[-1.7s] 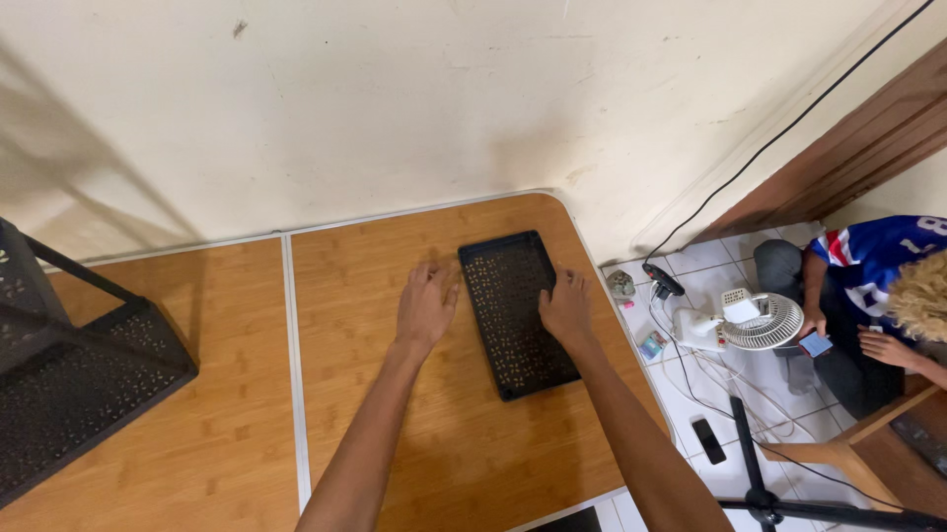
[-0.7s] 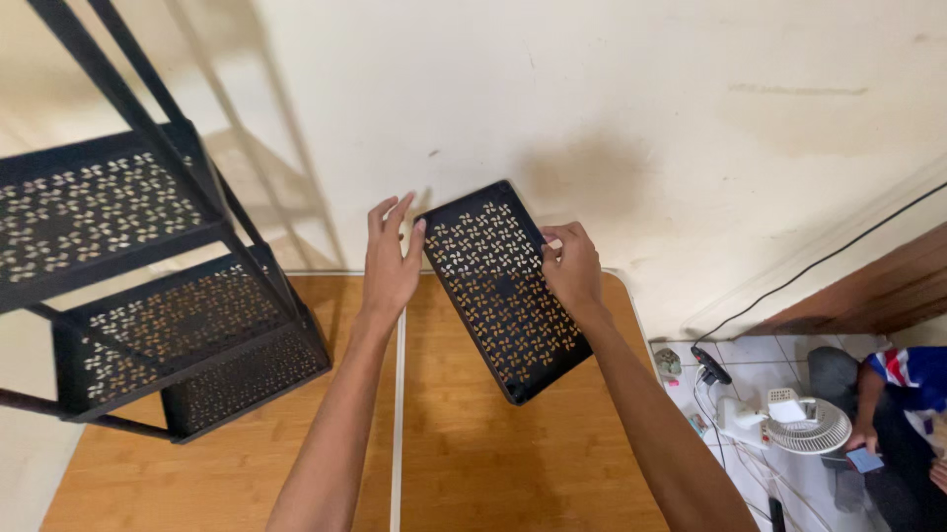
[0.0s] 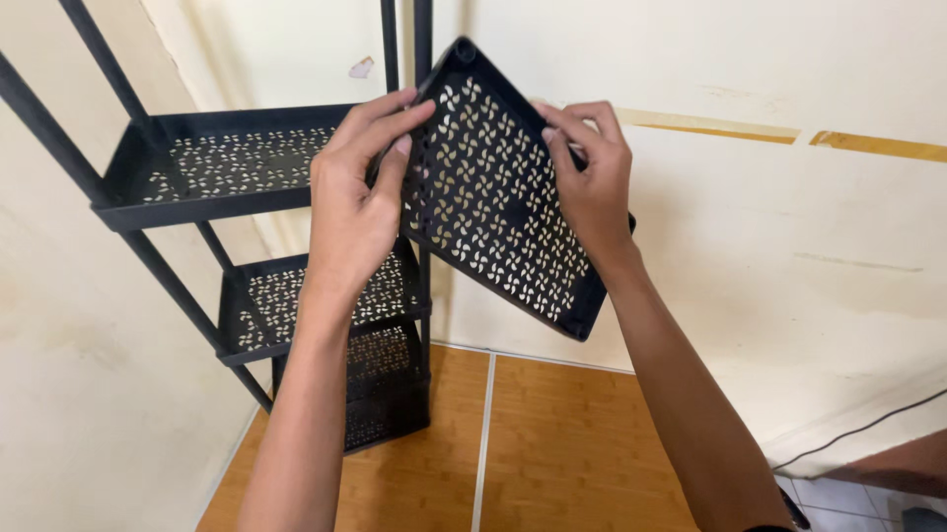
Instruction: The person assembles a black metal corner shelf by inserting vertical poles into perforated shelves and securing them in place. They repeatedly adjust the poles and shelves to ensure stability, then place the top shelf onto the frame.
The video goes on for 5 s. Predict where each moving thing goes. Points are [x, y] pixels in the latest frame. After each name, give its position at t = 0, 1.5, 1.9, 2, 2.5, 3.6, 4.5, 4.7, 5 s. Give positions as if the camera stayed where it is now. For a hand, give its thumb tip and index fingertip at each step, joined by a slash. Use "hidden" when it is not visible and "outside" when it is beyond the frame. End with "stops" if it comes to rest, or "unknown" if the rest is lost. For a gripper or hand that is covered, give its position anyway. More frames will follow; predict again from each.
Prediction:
black perforated shelf tray: [511, 199] outside outside outside outside outside outside outside outside
black tiered shelf frame with poles: [303, 251] [303, 251] [303, 251] [303, 251] [303, 251] [326, 243] [325, 247] [318, 257] [321, 250]
left hand: [399, 143]/[427, 106] outside outside outside outside outside outside outside outside
right hand: [549, 133]/[539, 104] outside outside outside outside outside outside outside outside

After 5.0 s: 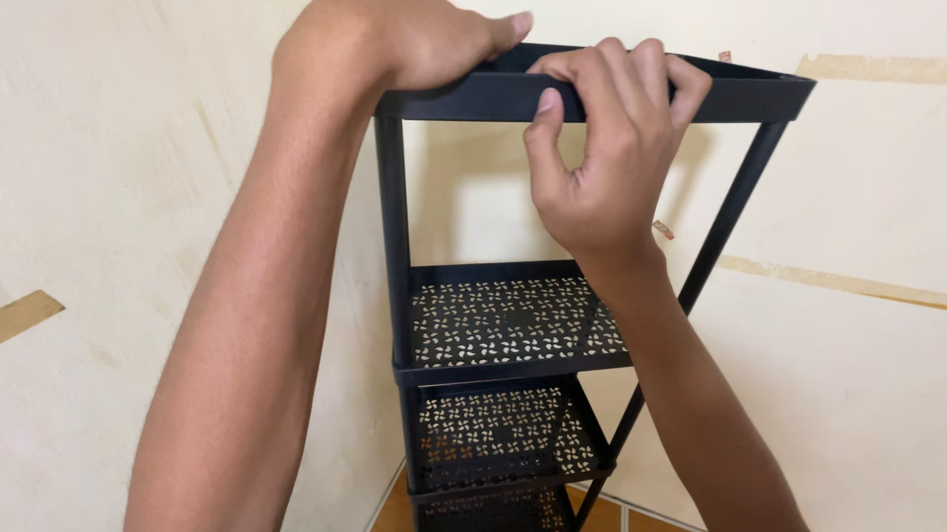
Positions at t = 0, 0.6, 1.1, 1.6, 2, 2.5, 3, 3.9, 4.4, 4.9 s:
black perforated shelf tray: [584, 83] [556, 76] [551, 67] [548, 63] [553, 63] [559, 54] [563, 77] [408, 58] [450, 67] [450, 69]
black tiered shelf frame with poles: [511, 375] [533, 362] [536, 367] [531, 365] [537, 369] [535, 370] [516, 383] [420, 379] [408, 368] [399, 372]
left hand: [515, 20]/[464, 53] [516, 29]/[468, 68] [350, 21]/outside [421, 94]/[411, 81] [417, 83]/[407, 17] [404, 78]/[403, 83] [368, 96]/[352, 29] [347, 137]/[292, 28] [380, 139]/[347, 55] [375, 135]/[342, 63]
right hand: [548, 93]/[540, 77] outside [628, 72]/[649, 39] [632, 66]/[673, 57] [643, 70]/[662, 54] [577, 43]/[580, 51] [385, 154]/[458, 41] [501, 111]/[468, 45] [554, 152]/[540, 62] [562, 148]/[547, 84]

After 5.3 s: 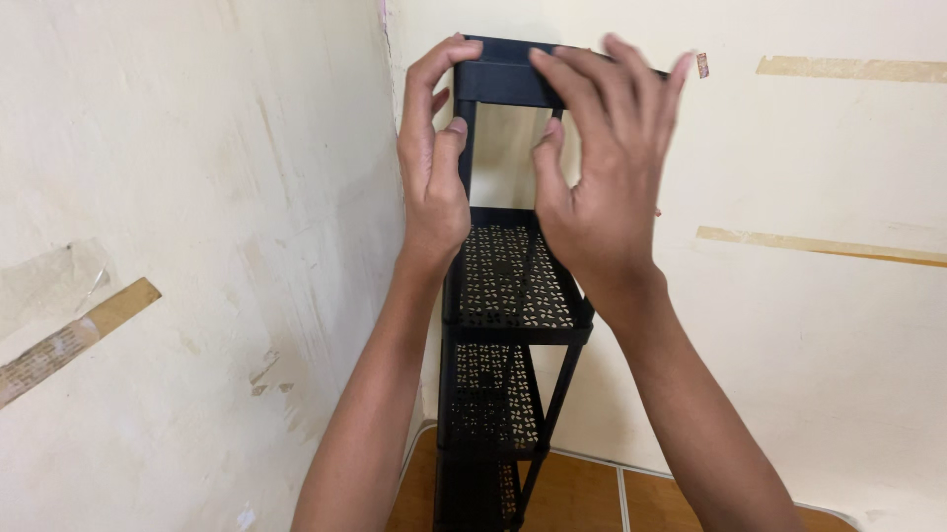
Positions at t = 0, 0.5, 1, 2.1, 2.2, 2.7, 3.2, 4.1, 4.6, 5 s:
black perforated shelf tray: [533, 71] [605, 67] [621, 56] [608, 34] [611, 39] [661, 56] [634, 57] [635, 40] [634, 44] [643, 45]
black tiered shelf frame with poles: [500, 340] [517, 355] [532, 371] [550, 338] [549, 335] [574, 330] [567, 326] [565, 294] [565, 285] [572, 300]
left hand: [462, 132]/[469, 64] [445, 139]/[439, 55] [426, 46]/[402, 21] [395, 8]/[403, 105] [407, 18]/[411, 113] [492, 41]/[497, 116] [450, 69]/[417, 39] [492, 97]/[481, 18] [490, 98]/[480, 31] [490, 109]/[481, 37]
right hand: [551, 135]/[541, 66] [548, 109]/[609, 53] [749, 122]/[799, 58] [848, 18]/[778, 8] [848, 18]/[780, 25] [858, 50]/[802, 55] [571, 89]/[587, 15] [544, 67]/[529, 19] [540, 63]/[518, 15] [556, 98]/[551, 34]

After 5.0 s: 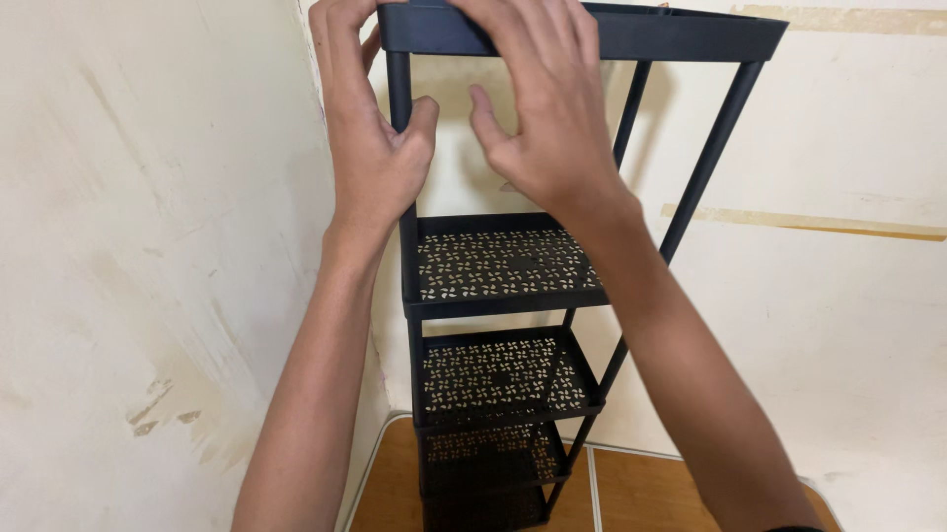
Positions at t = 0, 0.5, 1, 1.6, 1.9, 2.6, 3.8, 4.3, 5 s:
black perforated shelf tray: [584, 30] [576, 20] [550, 15] [534, 13] [546, 4] [589, 16] [566, 9] [583, 0] [602, 7]
black tiered shelf frame with poles: [515, 322] [531, 334] [542, 321] [546, 302] [545, 308] [549, 331] [517, 279] [519, 300] [534, 323]
left hand: [418, 103]/[393, 15] [517, 57]/outside [619, 31]/[625, 5] [619, 31]/[620, 12] [626, 14]/outside [413, 59]/outside [377, 61]/outside [386, 50]/outside [402, 50]/outside
right hand: [491, 91]/[475, 13] [685, 72]/[752, 14] [695, 94]/[736, 21] [702, 100]/[755, 26] [706, 73]/outside [513, 62]/outside [437, 39]/outside [456, 39]/outside [460, 55]/outside

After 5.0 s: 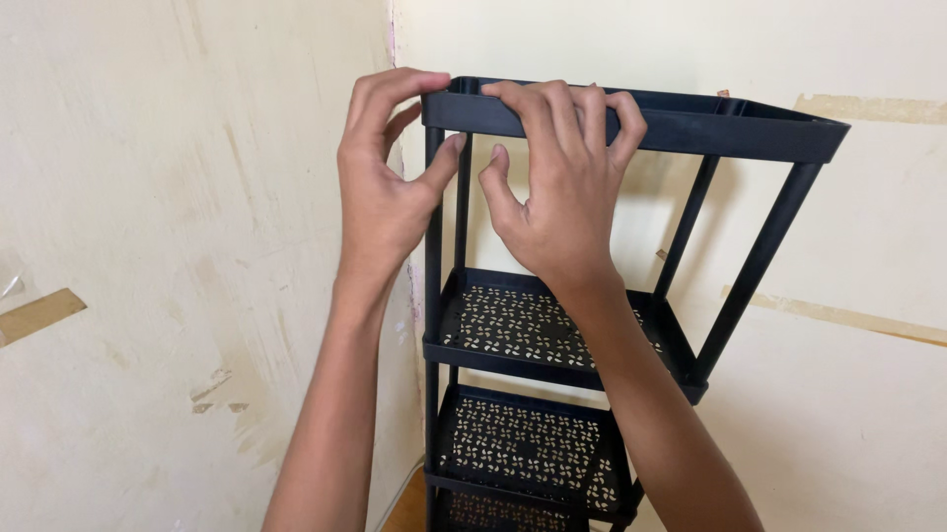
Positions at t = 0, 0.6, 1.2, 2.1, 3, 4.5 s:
black perforated shelf tray: [624, 118] [629, 116] [602, 114] [595, 117] [562, 137] [460, 106]
black tiered shelf frame with poles: [542, 390] [539, 374] [536, 394] [545, 425] [519, 497] [417, 398]
left hand: [454, 145]/[439, 77] [447, 139]/[446, 90] [426, 145]/[430, 97] [473, 136]/[491, 101] [517, 144]/[592, 243] [398, 158]/[370, 81]
right hand: [499, 152]/[498, 97] [506, 154]/[500, 100] [564, 156]/[564, 94] [858, 105]/[827, 71] [835, 112]/[786, 223] [525, 136]/[550, 88]

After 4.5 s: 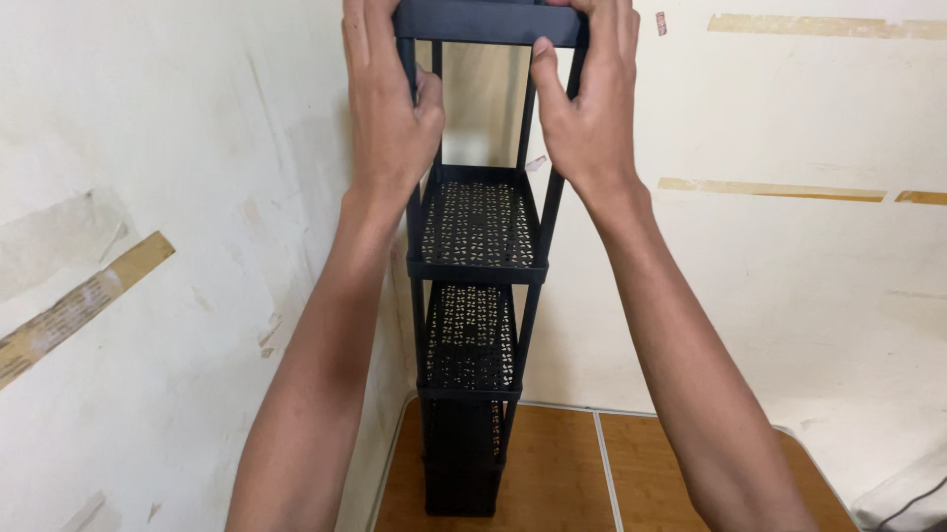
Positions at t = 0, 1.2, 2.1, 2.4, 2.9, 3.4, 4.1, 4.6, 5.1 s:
black perforated shelf tray: [488, 19] [501, 25] [522, 23] [561, 35] outside [560, 21] [549, 23] stops
black tiered shelf frame with poles: [475, 284] [478, 282] [507, 315] [524, 319] [535, 289] [519, 266] [509, 260] stops
left hand: [417, 76]/outside [426, 67]/[419, 16] [380, 69]/outside [441, 44]/[446, 84] outside/[439, 20] outside/[412, 83] [385, 16]/[395, 71] [395, 3]/[410, 72] [458, 28]/outside
right hand: [550, 44]/outside [570, 83]/[573, 31] [719, 15]/[661, 82] outside/[717, 62] outside/[706, 21] [717, 8]/[666, 67] [723, 12]/[689, 72] [696, 11]/[657, 58] [630, 69]/[638, 12]

